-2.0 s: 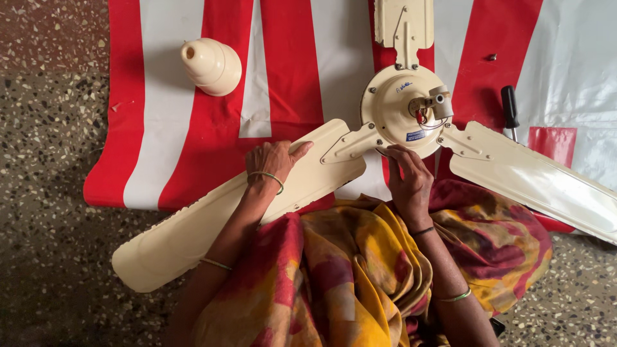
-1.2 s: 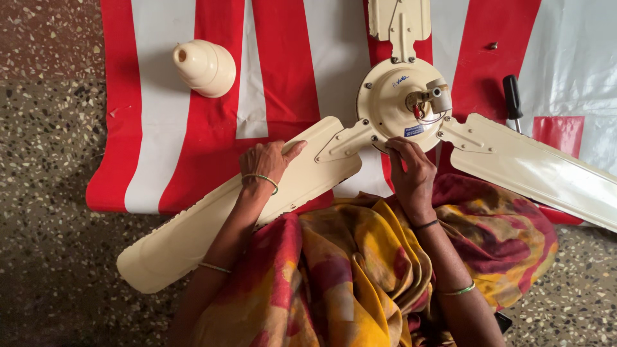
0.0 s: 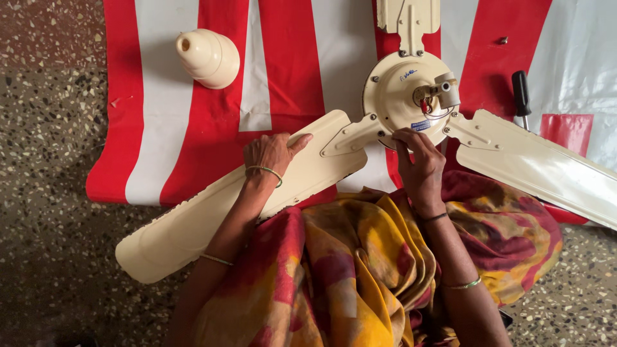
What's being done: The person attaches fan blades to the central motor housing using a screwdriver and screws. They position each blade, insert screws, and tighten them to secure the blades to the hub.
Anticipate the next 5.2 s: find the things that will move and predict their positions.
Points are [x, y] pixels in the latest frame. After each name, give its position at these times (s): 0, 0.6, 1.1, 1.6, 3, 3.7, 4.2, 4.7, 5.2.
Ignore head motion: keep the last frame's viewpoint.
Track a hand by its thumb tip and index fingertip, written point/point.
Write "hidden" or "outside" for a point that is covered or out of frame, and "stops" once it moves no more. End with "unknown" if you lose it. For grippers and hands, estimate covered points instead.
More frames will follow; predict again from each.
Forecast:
right hand: [398, 141]/[397, 135] [401, 147]/[401, 140] [389, 136]/[386, 130] [380, 137]/[381, 131] [380, 136]/[382, 131] [379, 137]/[382, 128] [378, 135]/[389, 134] [378, 136]/[383, 129] [378, 135]/[390, 135]

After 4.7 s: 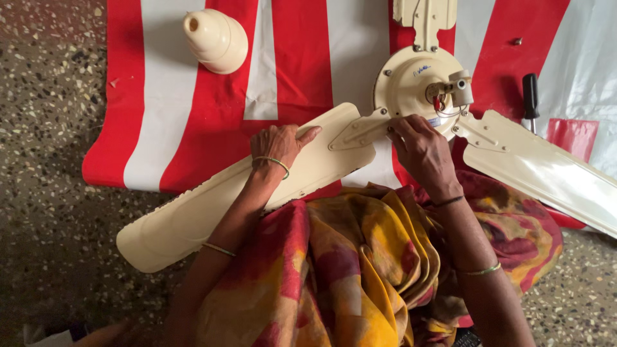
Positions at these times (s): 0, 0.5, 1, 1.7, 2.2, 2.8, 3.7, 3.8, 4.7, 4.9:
small metal screw: [518, 41] [518, 41] [518, 41] [522, 49] [524, 54] [376, 116] stops
right hand: [389, 132]/[395, 125] [389, 131]/[400, 131] [390, 131]/[397, 126] [523, 68]/[516, 40] [525, 70]/[531, 55] [385, 115]/[382, 112] [380, 115]/[383, 113] [381, 118]/[383, 116] [381, 117]/[379, 114] [381, 118]/[384, 115]

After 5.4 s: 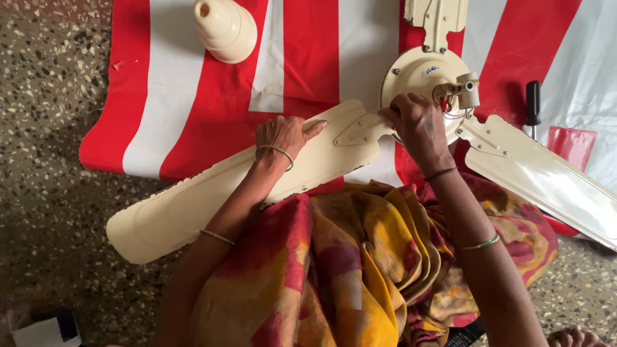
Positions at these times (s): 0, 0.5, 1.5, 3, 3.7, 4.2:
right hand: [383, 112]/[396, 111] [401, 109]/[400, 103] [396, 108]/[395, 106] [398, 109]/[391, 100] [395, 112]/[400, 104] [399, 102]/[400, 100]

